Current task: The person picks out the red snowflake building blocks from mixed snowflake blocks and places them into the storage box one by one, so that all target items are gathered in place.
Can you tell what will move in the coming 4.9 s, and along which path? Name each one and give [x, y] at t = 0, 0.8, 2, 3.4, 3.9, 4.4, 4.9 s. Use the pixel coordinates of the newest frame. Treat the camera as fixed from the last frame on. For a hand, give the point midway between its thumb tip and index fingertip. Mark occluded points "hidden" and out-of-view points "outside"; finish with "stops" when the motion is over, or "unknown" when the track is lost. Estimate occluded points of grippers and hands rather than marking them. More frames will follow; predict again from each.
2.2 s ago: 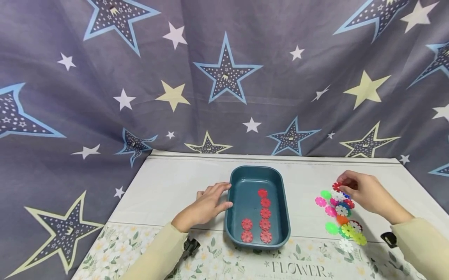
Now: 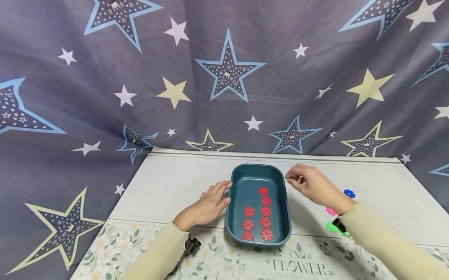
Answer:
red snowflake block: hidden [352, 199] [308, 184] [250, 203] stops
right hand: [282, 181] [341, 201] [303, 186] [243, 193] [290, 182] [348, 220] [347, 226]

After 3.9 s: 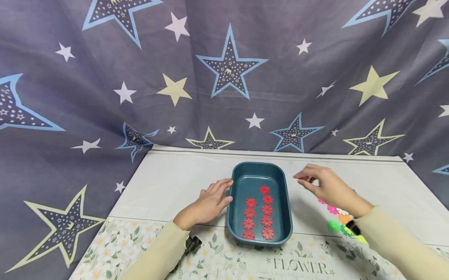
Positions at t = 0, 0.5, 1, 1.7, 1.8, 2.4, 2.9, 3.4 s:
red snowflake block: [358, 223] [358, 223] [356, 222] [326, 200] [312, 197] [253, 190] stops
right hand: [291, 181] [350, 220] [349, 225] [323, 199] [309, 197] [250, 187] [247, 188] [240, 221]

